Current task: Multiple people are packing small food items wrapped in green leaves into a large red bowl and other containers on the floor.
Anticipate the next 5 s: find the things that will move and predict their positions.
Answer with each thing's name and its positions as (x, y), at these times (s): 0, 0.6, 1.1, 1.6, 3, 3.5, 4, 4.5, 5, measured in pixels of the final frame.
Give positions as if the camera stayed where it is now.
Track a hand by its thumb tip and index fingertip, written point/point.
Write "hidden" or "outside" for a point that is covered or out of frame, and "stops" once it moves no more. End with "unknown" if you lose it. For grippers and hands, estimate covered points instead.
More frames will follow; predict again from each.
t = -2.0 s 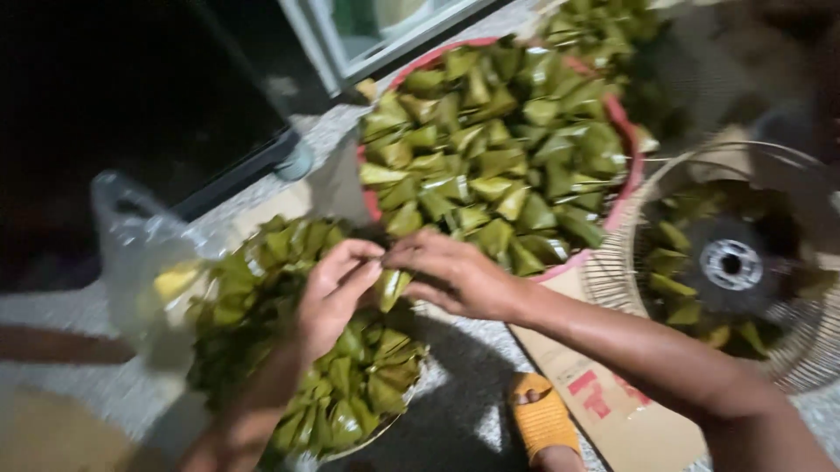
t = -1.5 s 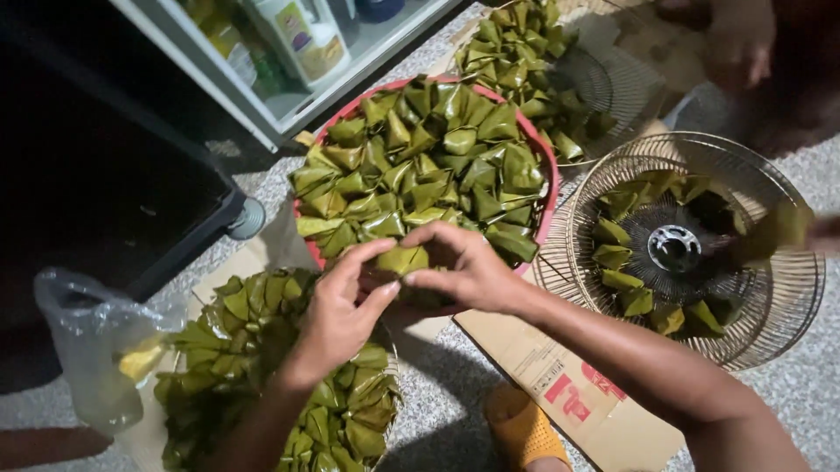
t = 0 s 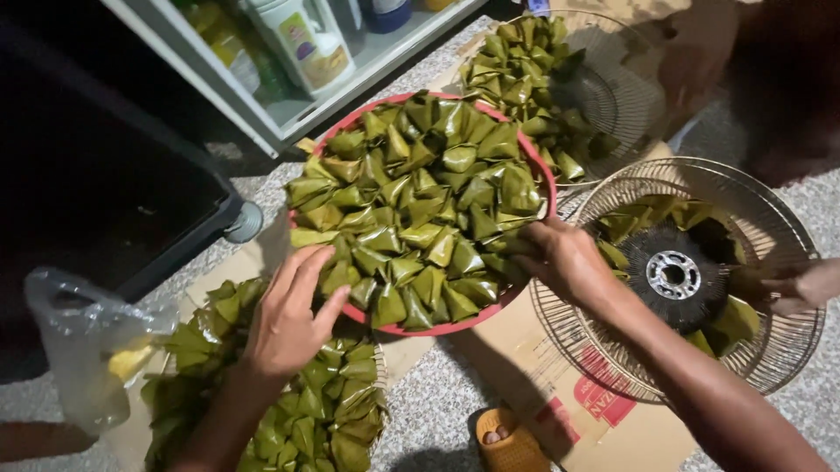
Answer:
green leaf-wrapped parcel: hidden hidden hidden (347, 337) (343, 388) (346, 405) (405, 314) (527, 158) hidden
left hand: (348, 287)/(335, 250) (302, 386)/(300, 369) (376, 342)/(370, 339) (361, 356)/(337, 322) (337, 412)/(340, 375) (336, 387)/(344, 364) (358, 351)/(363, 321) (354, 365)/(357, 337) (311, 363)/(312, 336)
right hand: (515, 265)/(516, 242) (534, 241)/(543, 236) (495, 252)/(501, 214) (406, 364)/(426, 356) (347, 403)/(347, 370) (366, 412)/(338, 389) (423, 314)/(411, 299) (539, 163)/(534, 148) (541, 165)/(545, 157)

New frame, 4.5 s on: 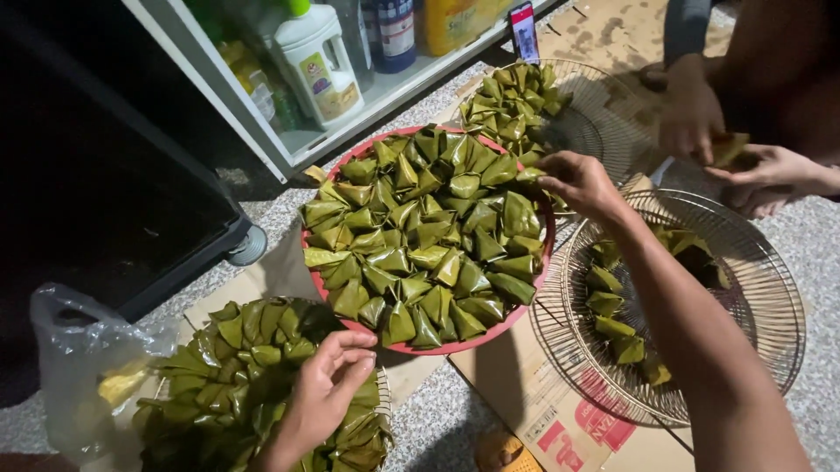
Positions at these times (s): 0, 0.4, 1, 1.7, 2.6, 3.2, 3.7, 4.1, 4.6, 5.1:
green leaf-wrapped parcel: hidden hidden hidden (320, 384) (369, 383) (414, 257) (406, 271) (410, 266) (405, 278) hidden
left hand: (371, 369)/(373, 342) (325, 369)/(326, 344) (330, 398)/(334, 377) (321, 389)/(310, 375) (386, 388)/(367, 346) (331, 330)/(324, 310) (360, 315)/(351, 292) (353, 321)/(346, 302) (327, 327)/(323, 311) (290, 368)/(291, 352)
right hand: (541, 184)/(536, 171) (541, 188)/(544, 181) (529, 242)/(516, 211) (417, 397)/(427, 388) (389, 407)/(366, 376) (390, 282)/(387, 247) (397, 300)/(393, 268) (396, 292)/(401, 262) (383, 309)/(394, 280) (390, 278)/(410, 264)

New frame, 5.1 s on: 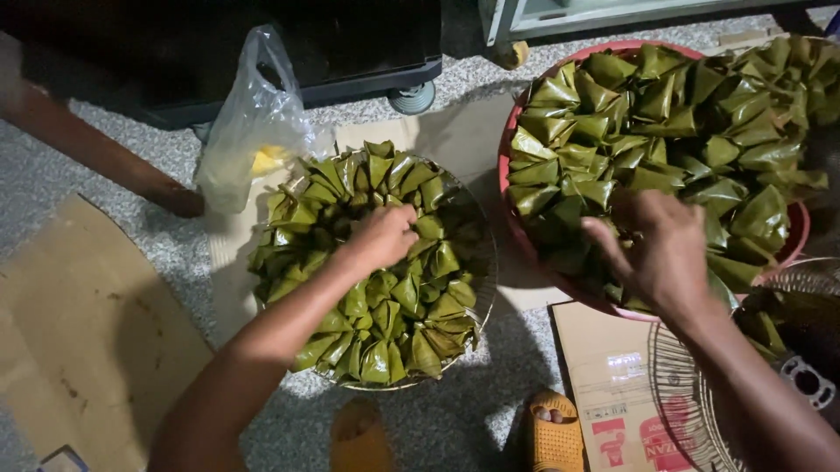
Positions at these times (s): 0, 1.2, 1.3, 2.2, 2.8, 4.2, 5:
green leaf-wrapped parcel: hidden hidden hidden (461, 198) (533, 294) (553, 328) (654, 220)
left hand: (411, 236)/(414, 222) (424, 243)/(436, 222) (423, 235)/(432, 220) (449, 214)/(452, 214) (520, 316)/(531, 279) (540, 345)/(549, 324) (481, 272)/(480, 252)
right hand: (588, 214)/(615, 211) (504, 404)/(526, 407) (506, 402)/(524, 404) (510, 395)/(527, 395) (540, 337)/(556, 285) (548, 344)/(554, 317) (644, 218)/(644, 217)

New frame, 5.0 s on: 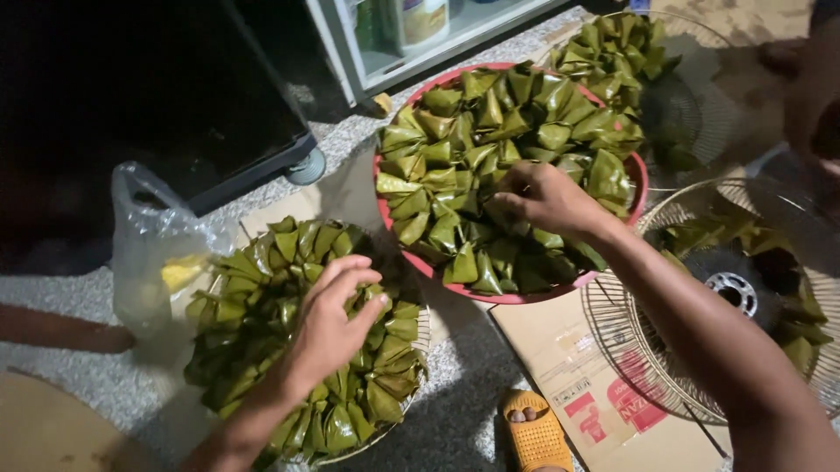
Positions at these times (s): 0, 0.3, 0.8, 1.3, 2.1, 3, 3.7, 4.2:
green leaf-wrapped parcel: hidden hidden (408, 364) (404, 362) (416, 327) (423, 340) (428, 294) (431, 303)
left hand: (381, 300)/(376, 282) (358, 301)/(355, 287) (406, 386)/(410, 352) (392, 360)/(410, 350) (424, 351)/(421, 308) (421, 345)/(417, 331) (408, 303)/(419, 279) (422, 293)/(426, 275)
right hand: (499, 204)/(503, 203) (489, 206)/(508, 193) (501, 189)/(520, 188) (480, 294)/(504, 301) (454, 358)/(442, 339) (431, 354)/(432, 317) (434, 317)/(431, 278) (449, 309)/(434, 290)

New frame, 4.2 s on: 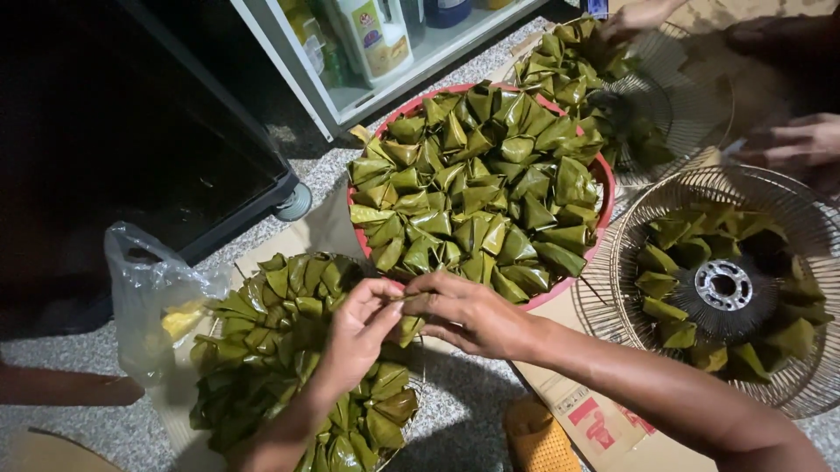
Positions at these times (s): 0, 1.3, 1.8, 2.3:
green leaf-wrapped parcel: (408, 323) (530, 224) hidden hidden
left hand: (400, 313)/(402, 296) (356, 342)/(364, 326) (385, 311)/(380, 307) (391, 309)/(377, 295)
right hand: (423, 326)/(406, 310) (518, 211)/(523, 204) (432, 413)/(433, 402) (434, 455)/(445, 441)

